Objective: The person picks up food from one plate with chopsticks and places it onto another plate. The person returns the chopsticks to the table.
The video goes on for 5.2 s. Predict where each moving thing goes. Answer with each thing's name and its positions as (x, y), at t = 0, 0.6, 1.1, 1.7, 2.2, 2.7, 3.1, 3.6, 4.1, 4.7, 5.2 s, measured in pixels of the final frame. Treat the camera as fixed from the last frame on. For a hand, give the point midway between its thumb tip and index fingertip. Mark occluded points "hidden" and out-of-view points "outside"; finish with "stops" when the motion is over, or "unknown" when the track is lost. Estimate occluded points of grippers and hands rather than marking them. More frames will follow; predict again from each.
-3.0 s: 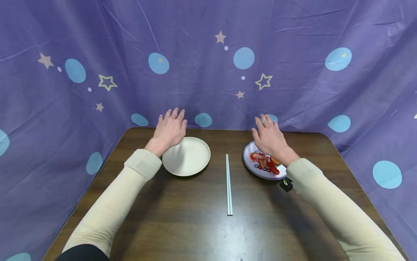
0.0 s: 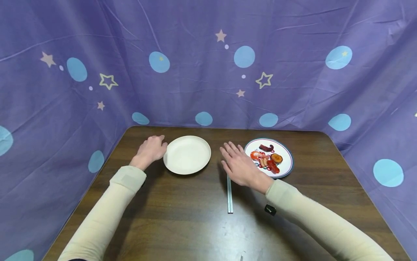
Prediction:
left hand: (160, 138) (159, 144) (161, 147) stops
right hand: (217, 155) (219, 170) (224, 184) (224, 189) (225, 189) (226, 190) (223, 191) (222, 193) (221, 193) (220, 195) (219, 196)

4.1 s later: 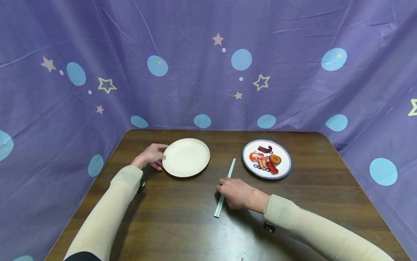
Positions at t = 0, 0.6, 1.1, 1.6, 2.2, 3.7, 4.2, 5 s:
pair of pale mint chopsticks: (225, 187) (225, 189) (225, 190) (224, 192) (224, 194) (225, 195) (226, 198) (228, 201)
right hand: (221, 194) (219, 197) (218, 198) (216, 199) (213, 201) (212, 200) (212, 203) (214, 207)

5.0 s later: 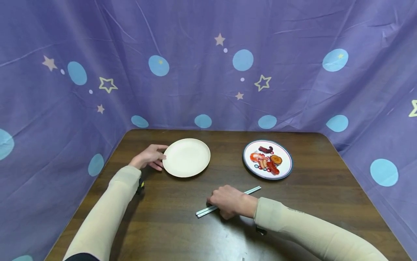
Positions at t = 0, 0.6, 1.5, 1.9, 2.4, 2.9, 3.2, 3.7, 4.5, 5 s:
pair of pale mint chopsticks: (229, 201) (229, 201) (227, 192) (229, 178) (233, 174) (241, 174) (242, 175) (242, 178) (243, 175) (241, 179)
right hand: (215, 208) (214, 208) (214, 193) (220, 179) (228, 175) (230, 170) (231, 171) (231, 176) (235, 170) (227, 179)

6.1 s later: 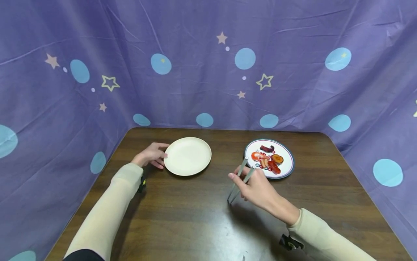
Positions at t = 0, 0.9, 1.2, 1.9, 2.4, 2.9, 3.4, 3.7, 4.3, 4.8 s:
pair of pale mint chopsticks: (239, 183) (246, 171) (253, 162) (273, 146) (283, 139) (291, 135) (296, 132) (298, 131) (300, 133) (300, 136)
right hand: (225, 177) (233, 164) (242, 156) (266, 138) (278, 131) (284, 127) (292, 124) (294, 122) (297, 125) (296, 128)

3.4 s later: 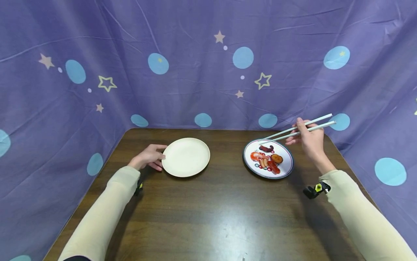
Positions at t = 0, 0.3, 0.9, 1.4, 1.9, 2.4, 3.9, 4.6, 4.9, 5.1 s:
dark red octopus tentacle piece: (267, 149) (267, 149) (267, 149) (267, 149) (267, 149) (265, 150) (262, 148) (260, 143) stops

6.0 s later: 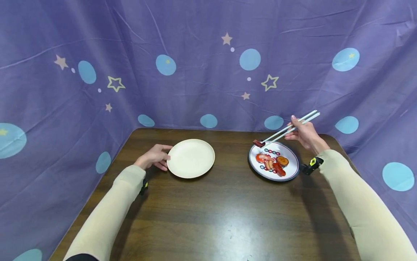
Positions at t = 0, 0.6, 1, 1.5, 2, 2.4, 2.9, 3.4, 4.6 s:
pair of pale mint chopsticks: (290, 128) (284, 129) (278, 129) (272, 129) (265, 129) (258, 129) (249, 132) (243, 132) (229, 133)
dark red octopus tentacle piece: (259, 144) (253, 144) (249, 144) (242, 144) (236, 144) (229, 144) (221, 147) (215, 147) (203, 148)
right hand: (285, 121) (279, 121) (274, 121) (268, 122) (262, 120) (253, 121) (245, 124) (238, 124) (225, 125)

